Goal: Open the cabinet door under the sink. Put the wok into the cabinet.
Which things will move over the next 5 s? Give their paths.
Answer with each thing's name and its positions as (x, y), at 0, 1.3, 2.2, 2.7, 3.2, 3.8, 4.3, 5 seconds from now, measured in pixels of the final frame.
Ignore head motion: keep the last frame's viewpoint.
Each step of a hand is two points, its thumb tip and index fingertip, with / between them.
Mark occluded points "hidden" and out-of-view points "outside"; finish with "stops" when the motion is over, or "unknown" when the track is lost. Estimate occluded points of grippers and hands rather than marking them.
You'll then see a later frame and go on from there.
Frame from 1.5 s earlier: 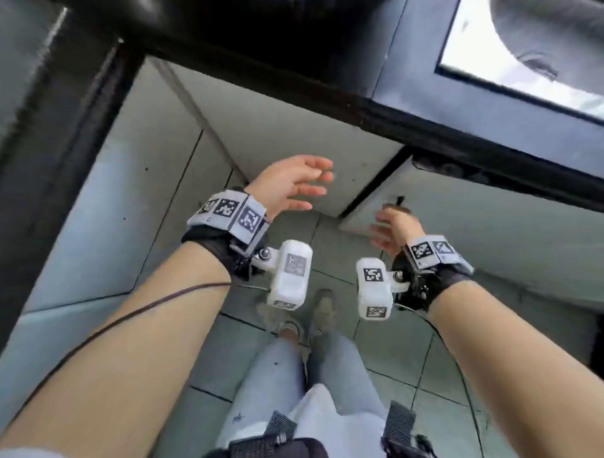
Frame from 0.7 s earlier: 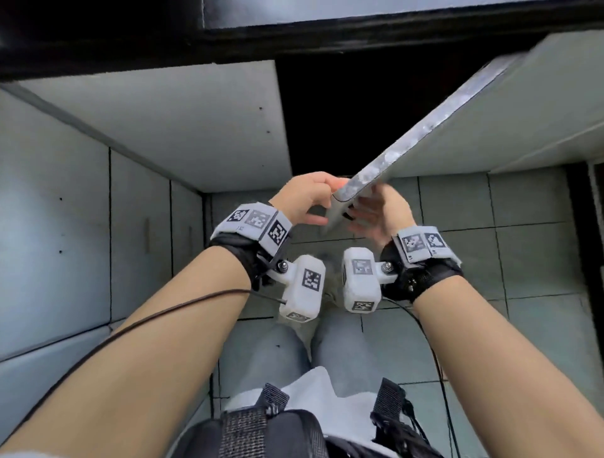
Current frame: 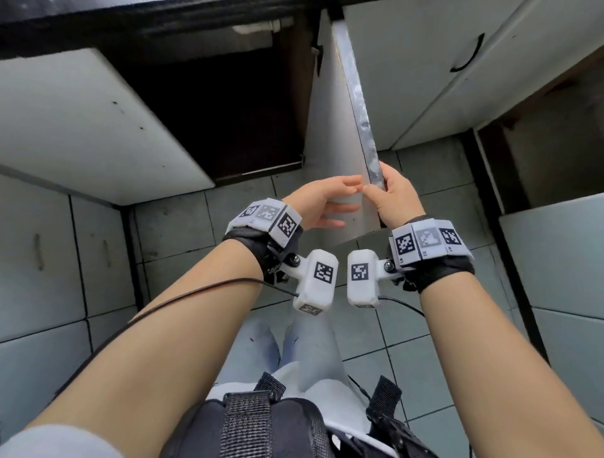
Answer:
white cabinet door with silver edge: (342, 132) (354, 125) stops
black wok: hidden outside outside (94, 219) (224, 146) (216, 123) (219, 136) (209, 127)
left hand: (354, 191)/(366, 180) outside (135, 106)/(126, 112) (265, 213)/(264, 218) (275, 191)/(288, 198) (251, 149)/(254, 149) (253, 153)/(259, 152) (246, 147)/(250, 144)
right hand: (364, 188)/(354, 169) outside (171, 174)/(175, 161) (296, 256)/(293, 248) (279, 221)/(282, 217) (259, 161)/(262, 155) (271, 175)/(265, 166) (269, 143)/(265, 128)

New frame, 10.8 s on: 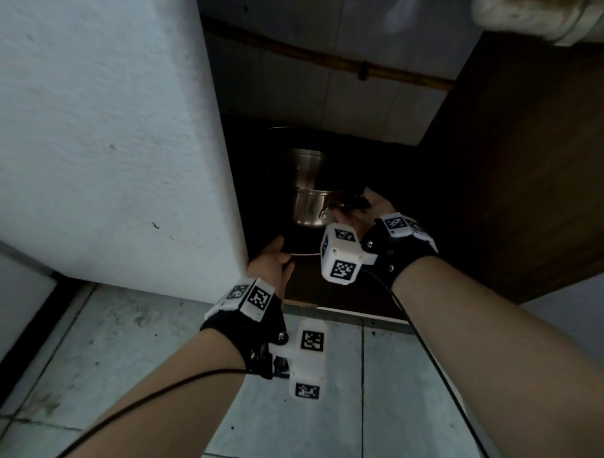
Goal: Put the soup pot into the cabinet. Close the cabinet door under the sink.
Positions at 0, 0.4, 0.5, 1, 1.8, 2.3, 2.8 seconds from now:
stainless steel soup pot: (311, 187) (299, 182) stops
left hand: (285, 258)/(283, 239) (288, 260)/(283, 237) (286, 262)/(284, 238) (314, 265)/(316, 245) unknown
right hand: (360, 186)/(344, 195) (358, 223)/(359, 218) (378, 227)/(381, 211) (415, 251)/(410, 237) unknown

